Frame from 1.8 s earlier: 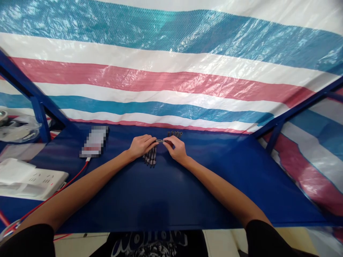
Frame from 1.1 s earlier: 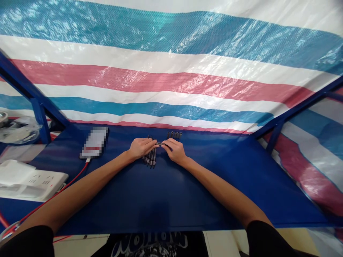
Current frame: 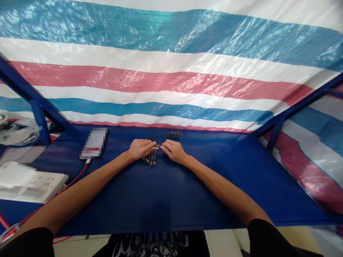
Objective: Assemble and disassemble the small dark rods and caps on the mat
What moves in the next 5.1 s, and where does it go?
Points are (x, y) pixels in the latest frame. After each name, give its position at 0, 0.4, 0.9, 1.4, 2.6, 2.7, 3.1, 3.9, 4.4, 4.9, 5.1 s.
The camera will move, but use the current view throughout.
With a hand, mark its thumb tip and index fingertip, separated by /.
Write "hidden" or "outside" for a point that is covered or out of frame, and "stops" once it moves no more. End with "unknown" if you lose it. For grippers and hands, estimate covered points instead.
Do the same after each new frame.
left hand: (157, 148)/(156, 144) (157, 147)/(155, 143) (156, 148)/(156, 144) (157, 144)/(159, 140) (157, 147)/(158, 143) (157, 147)/(158, 144) (158, 148)/(159, 145) (158, 151)/(161, 148) (157, 153)/(160, 150) (154, 152)/(159, 149) (154, 146)/(158, 143)
right hand: (162, 147)/(162, 149) (161, 143)/(168, 150) (160, 144)/(169, 150) (163, 140)/(168, 149) (160, 147)/(163, 146) (161, 147)/(164, 148) (161, 145)/(164, 149) (163, 148)/(169, 153) (162, 149)/(170, 157) (159, 150)/(166, 156) (161, 143)/(163, 150)

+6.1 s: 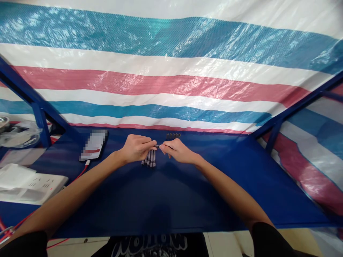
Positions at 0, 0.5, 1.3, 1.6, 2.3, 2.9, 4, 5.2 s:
left hand: (155, 145)/(156, 144) (155, 148)/(154, 146) (154, 149)/(153, 148) (155, 152)/(152, 150) (154, 147)/(151, 150) (154, 149)/(151, 151) (152, 152)/(151, 152) (154, 150)/(149, 154)
right hand: (159, 146)/(166, 155) (159, 144)/(167, 156) (156, 151)/(161, 155) stops

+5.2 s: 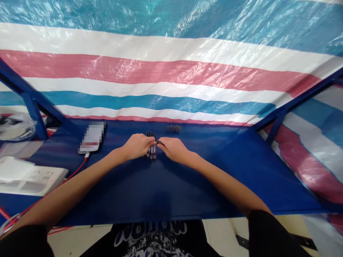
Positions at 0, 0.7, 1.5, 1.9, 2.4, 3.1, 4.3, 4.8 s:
dark pen-like rod: (152, 142) (152, 143) (152, 141) (151, 142) (152, 142) (142, 131) (142, 140) (142, 140)
small dark translucent cap: (160, 143) (161, 146) (161, 142) (161, 145) (162, 145) (171, 133) (162, 140) (163, 141)
left hand: (154, 142)/(149, 146) (154, 145)/(149, 146) (152, 141)/(150, 145) (153, 143)/(150, 145) (151, 142)/(152, 141) (141, 135)/(139, 137) (143, 140)/(136, 148) (144, 140)/(137, 148)
right hand: (158, 144)/(161, 148) (157, 141)/(164, 151) (157, 145)/(161, 145) (157, 142)/(168, 150) (159, 141)/(168, 149) (168, 130)/(173, 136) (160, 140)/(158, 141) (161, 141)/(159, 140)

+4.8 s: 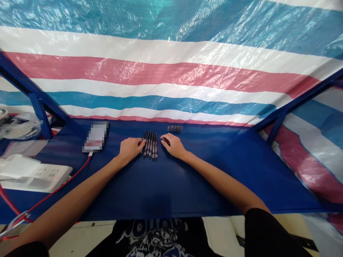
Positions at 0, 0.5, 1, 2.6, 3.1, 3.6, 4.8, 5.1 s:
small dark translucent cap: (165, 140) (164, 139) (164, 140) hidden (165, 127) stops
right hand: (162, 140)/(160, 139) (162, 140)/(160, 140) (162, 141)/(160, 140) (158, 127)/(154, 125) unknown

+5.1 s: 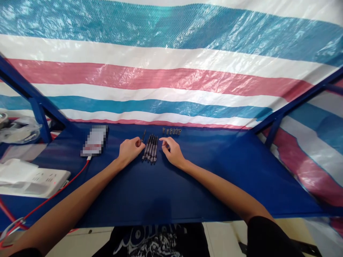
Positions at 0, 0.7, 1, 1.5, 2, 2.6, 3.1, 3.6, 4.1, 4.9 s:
dark pen-like rod: (143, 141) (149, 134) (152, 137) (153, 137) (154, 139) stops
small dark translucent cap: (164, 131) (164, 131) (166, 133) (168, 137) (166, 139) (166, 142) (165, 143) (166, 143) (165, 139) (164, 140)
left hand: (142, 143)/(138, 148) (142, 139)/(145, 137) (140, 140)/(147, 138) (143, 141)/(148, 139) stops
right hand: (164, 146)/(159, 141) (168, 140)/(164, 137) (163, 128)/(164, 126) (168, 135)/(166, 136) (165, 142)/(166, 138) (165, 143)/(166, 139) (164, 143)/(163, 142) (165, 144)/(164, 142) (169, 140)/(167, 138) (167, 141)/(166, 142)

